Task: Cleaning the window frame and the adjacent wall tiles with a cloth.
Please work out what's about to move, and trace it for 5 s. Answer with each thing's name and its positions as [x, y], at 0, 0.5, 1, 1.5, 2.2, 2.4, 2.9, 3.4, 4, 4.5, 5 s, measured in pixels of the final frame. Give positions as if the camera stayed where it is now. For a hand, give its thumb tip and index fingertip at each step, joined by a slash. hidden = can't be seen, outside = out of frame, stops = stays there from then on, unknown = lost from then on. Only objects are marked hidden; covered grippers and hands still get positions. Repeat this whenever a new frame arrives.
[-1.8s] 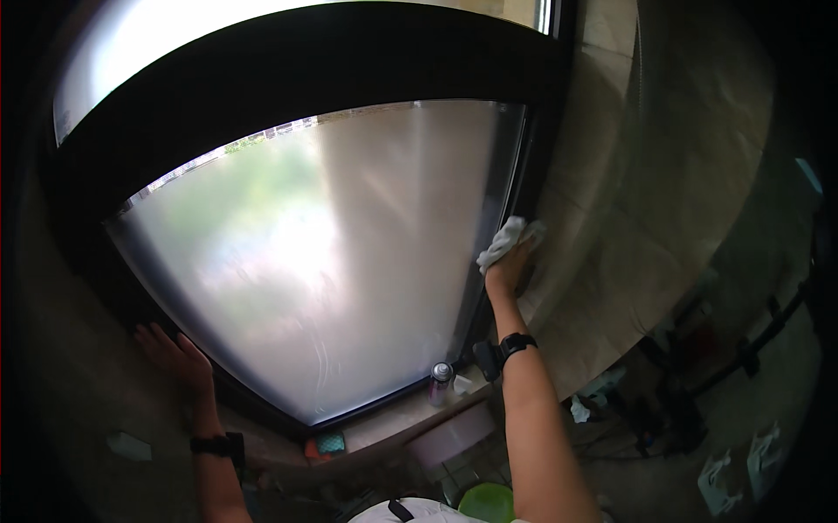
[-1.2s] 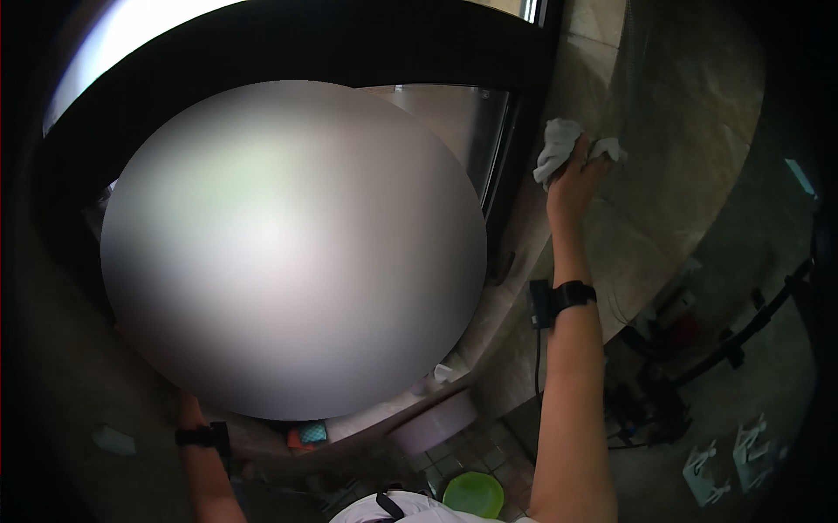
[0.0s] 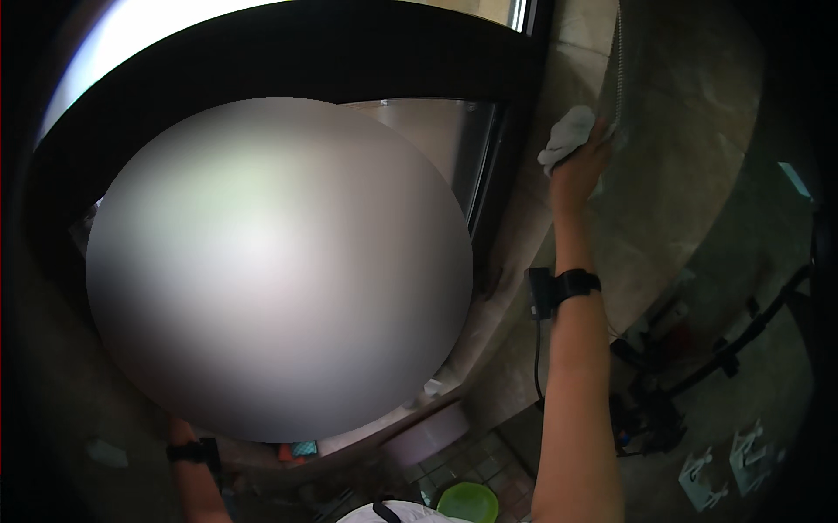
white cleaning cloth: [570, 137] [519, 278] [548, 93] [501, 230] [502, 248] [552, 211] [514, 235] [583, 108] [521, 294] [576, 160] [508, 296]
right hand: [580, 127]/[606, 122] [523, 280]/[537, 263] [558, 76]/[556, 47] [504, 212]/[508, 187] [526, 223]/[520, 214] [572, 201]/[565, 189] [494, 256]/[494, 235] [584, 108]/[607, 86] [536, 287]/[528, 282] [585, 140]/[587, 138] [527, 291]/[519, 286]

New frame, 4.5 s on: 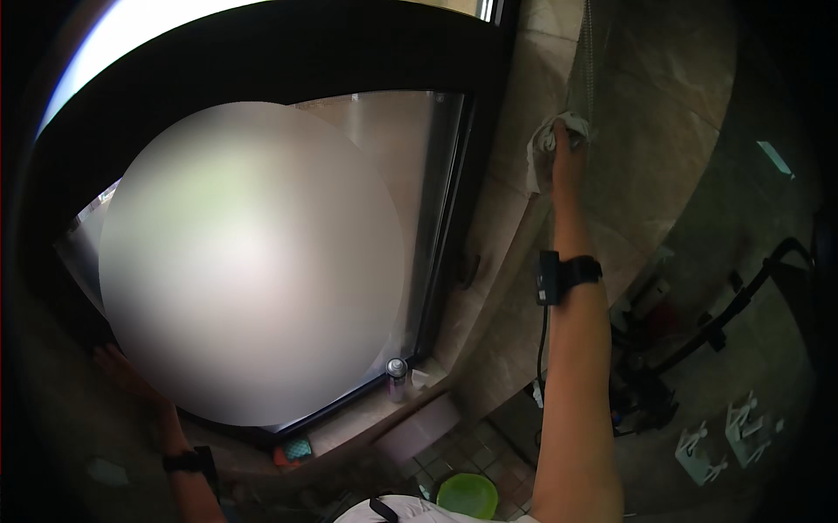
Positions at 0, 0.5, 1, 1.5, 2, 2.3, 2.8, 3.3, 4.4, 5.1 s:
white cleaning cloth: [553, 144] [491, 283] [544, 191] [503, 40] [226, 55] [368, 34] [105, 127] [133, 103] [152, 327] [66, 163]
left hand: [132, 354]/[106, 342] [127, 355]/[100, 344] [126, 354]/[101, 343] [134, 353]/[111, 341] [138, 352]/[116, 337] [148, 343]/[126, 328] [144, 341]/[119, 329] [84, 280]/[56, 272] [66, 265]/[46, 236] [71, 256]/[48, 238]
right hand: [561, 124]/[563, 122] [510, 277]/[502, 273] [560, 171]/[555, 174] [497, 38]/[523, 9] [210, 76]/[209, 25] [351, 34]/outside [93, 152]/[80, 112] [124, 132]/[115, 78] [156, 353]/[141, 341] unknown

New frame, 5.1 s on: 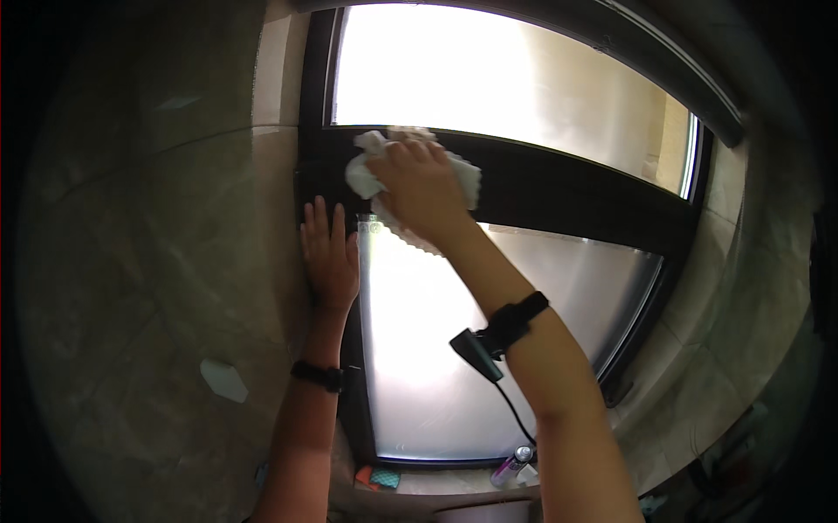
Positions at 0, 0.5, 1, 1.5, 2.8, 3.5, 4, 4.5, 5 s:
white cleaning cloth: [409, 177] [648, 214] [443, 133] [535, 141] [531, 87] [623, 125] [369, 59] [631, 102] [624, 106]
right hand: [378, 192]/[372, 164] [642, 211]/[654, 199] [411, 133]/[410, 110] [529, 132]/[530, 99] [512, 110]/[508, 75] [601, 116]/[627, 97] [361, 99]/[344, 62] [622, 104]/[631, 80] [611, 104]/[626, 84]

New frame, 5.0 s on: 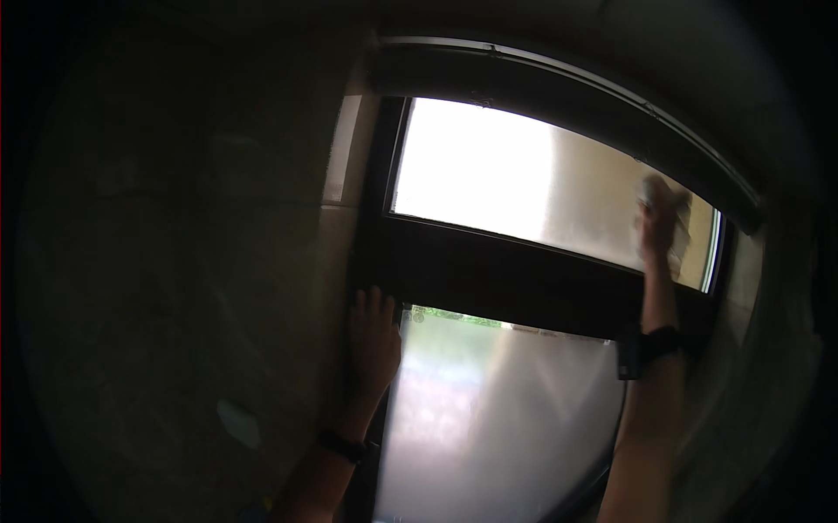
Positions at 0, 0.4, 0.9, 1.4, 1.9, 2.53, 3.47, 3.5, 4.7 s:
white cleaning cloth: [663, 205] [456, 130] [662, 181] [714, 259] [613, 225] [636, 247] [710, 260] [707, 259] [596, 234]
right hand: [651, 203]/[665, 183] [447, 157]/[438, 128] [651, 175]/[657, 156] [695, 245]/[719, 239] [615, 229]/[626, 202] [662, 242]/[670, 229] [703, 275]/[711, 252] [698, 271]/[707, 249] [598, 257]/[597, 237]

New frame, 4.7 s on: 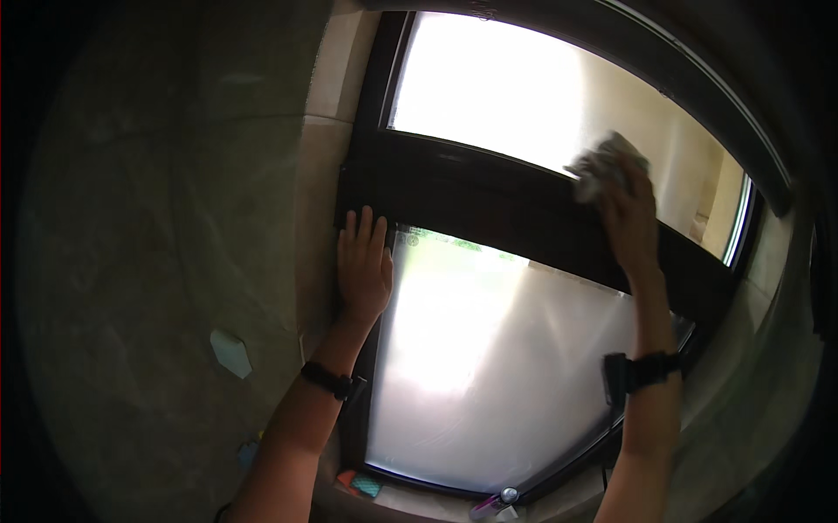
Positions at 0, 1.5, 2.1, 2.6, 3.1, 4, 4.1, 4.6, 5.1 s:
white cleaning cloth: [608, 169] [431, 51] [448, 31] [422, 78] [402, 74] [518, 48] [564, 51] [726, 163] [730, 260]
right hand: [609, 194]/[608, 172] [427, 77]/[423, 54] [438, 22]/[443, 8] [420, 94]/[413, 74] [399, 91]/[388, 72] [517, 21]/[529, 14] [560, 32]/[563, 27] [724, 143]/[727, 129] [730, 259]/[736, 250]

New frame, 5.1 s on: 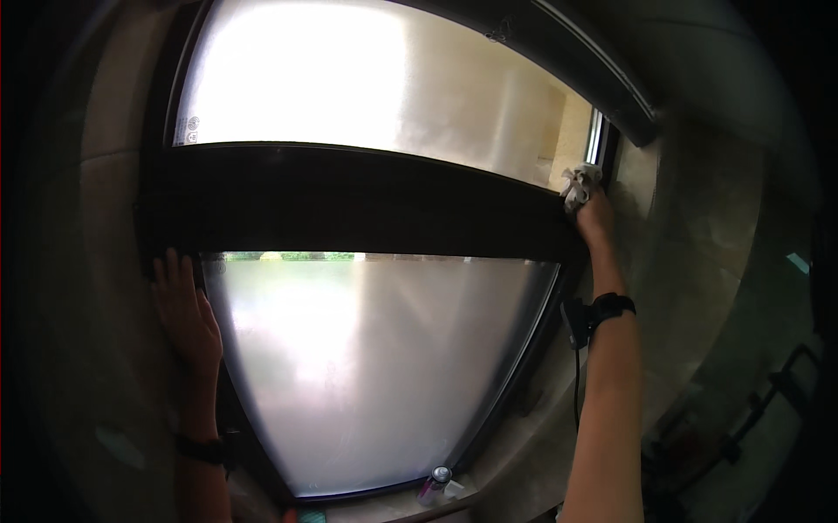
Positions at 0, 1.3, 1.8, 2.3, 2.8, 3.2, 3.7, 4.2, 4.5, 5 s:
white cleaning cloth: [581, 186] [604, 155] [595, 164] [578, 190] [584, 211] [566, 309] [540, 360] [571, 234] [465, 181] [469, 176]
left hand: [197, 292]/[186, 255] [201, 301]/[186, 268] [191, 298]/[177, 262] [197, 278]/[186, 242] [194, 272]/[185, 234] [196, 276]/[186, 239] [194, 278]/[184, 241] [194, 279]/[179, 244] [195, 281]/[180, 248] [197, 284]/[184, 248]
right hand: [582, 185]/[586, 176] [596, 146]/[603, 130] [593, 172]/[594, 149] [573, 205]/[571, 189] [569, 224]/[573, 213] [555, 311]/[569, 301] [536, 357]/[544, 351] [566, 238]/[572, 224] [460, 199]/[462, 182] [466, 195]/[460, 180]

